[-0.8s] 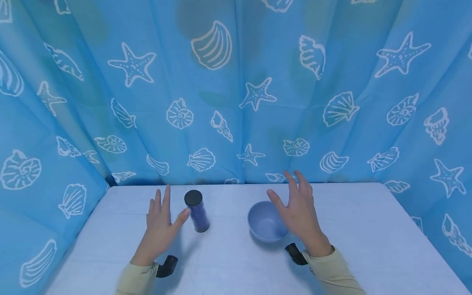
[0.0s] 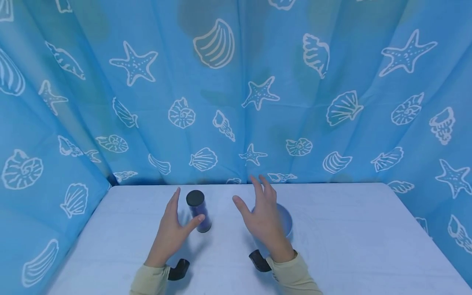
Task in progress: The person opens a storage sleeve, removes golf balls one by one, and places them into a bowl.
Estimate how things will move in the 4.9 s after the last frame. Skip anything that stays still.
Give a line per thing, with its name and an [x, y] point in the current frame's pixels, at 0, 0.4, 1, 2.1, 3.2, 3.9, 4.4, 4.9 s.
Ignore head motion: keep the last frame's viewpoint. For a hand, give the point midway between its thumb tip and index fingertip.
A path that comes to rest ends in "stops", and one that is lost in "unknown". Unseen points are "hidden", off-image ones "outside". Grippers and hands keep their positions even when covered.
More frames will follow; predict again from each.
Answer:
black round cap: [195, 197] [195, 197] [195, 197] [197, 198] [209, 206] [211, 207] stops
left hand: [196, 199] [200, 201] [205, 206] [205, 204] [208, 208] stops
right hand: [246, 185] [232, 187] [221, 190] [215, 194] [213, 197] [212, 202] stops

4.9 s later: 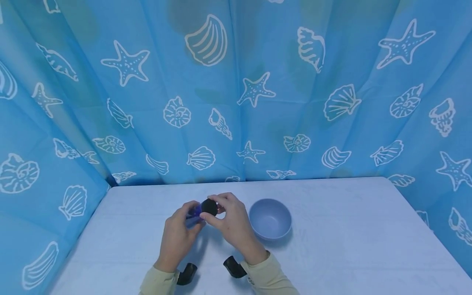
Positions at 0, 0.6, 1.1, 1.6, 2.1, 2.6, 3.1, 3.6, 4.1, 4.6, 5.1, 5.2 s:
black round cap: [209, 207] [209, 206] [210, 205] [213, 203] [216, 204] [219, 205] [220, 211] [220, 218] [220, 223] stops
right hand: [210, 202] [209, 201] [211, 199] [214, 198] [217, 197] [219, 198] [220, 205] [220, 212] [221, 218] [222, 220] [220, 218] [220, 216]

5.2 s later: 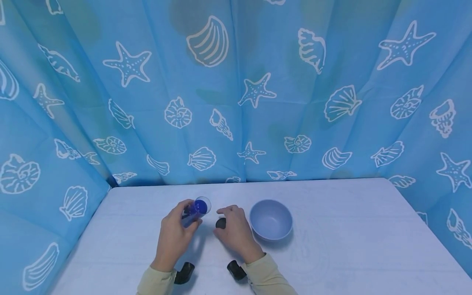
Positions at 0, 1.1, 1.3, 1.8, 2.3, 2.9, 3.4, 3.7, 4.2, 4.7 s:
clear plastic storage sleeve: [192, 213] [192, 213] [192, 213] [191, 213] [190, 213] [189, 213] [186, 213] [185, 212] stops
right hand: [220, 217] [218, 196] [217, 197] [214, 199] [213, 201] [214, 203] [213, 205] stops

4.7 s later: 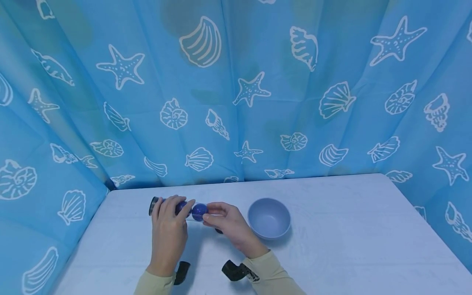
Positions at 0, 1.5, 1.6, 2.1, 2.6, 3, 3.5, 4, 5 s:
blue golf ball: [200, 212] [212, 208] [214, 206] [219, 205] [235, 205] [244, 206] [252, 206] [258, 209] [259, 219]
right hand: [210, 207] [216, 201] [217, 200] [222, 199] [237, 200] [245, 202] [254, 202] [259, 204] [260, 216]

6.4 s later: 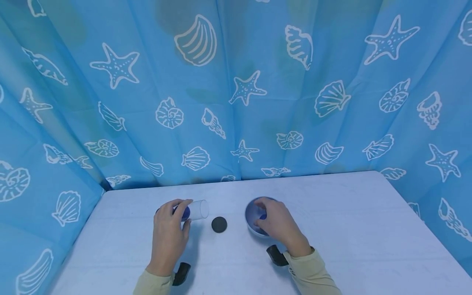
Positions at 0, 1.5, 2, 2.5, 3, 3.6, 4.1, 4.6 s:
right hand: [257, 209] [239, 198] [232, 200] [226, 203] [222, 206] [220, 208] stops

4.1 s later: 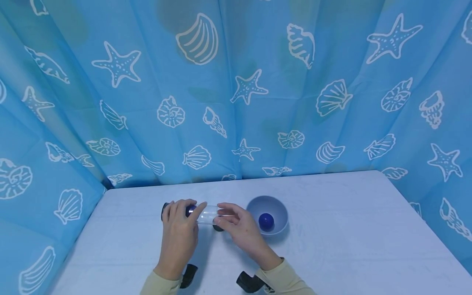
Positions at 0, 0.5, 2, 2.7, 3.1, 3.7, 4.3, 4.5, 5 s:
blue golf ball: [191, 212] [190, 211] [217, 215] [219, 213] [224, 209] [232, 205] [240, 203] [243, 202] [249, 200]
right hand: [221, 208] [220, 210] [222, 208] [224, 206] [228, 203] [235, 200] [242, 197] [245, 196] [251, 195]

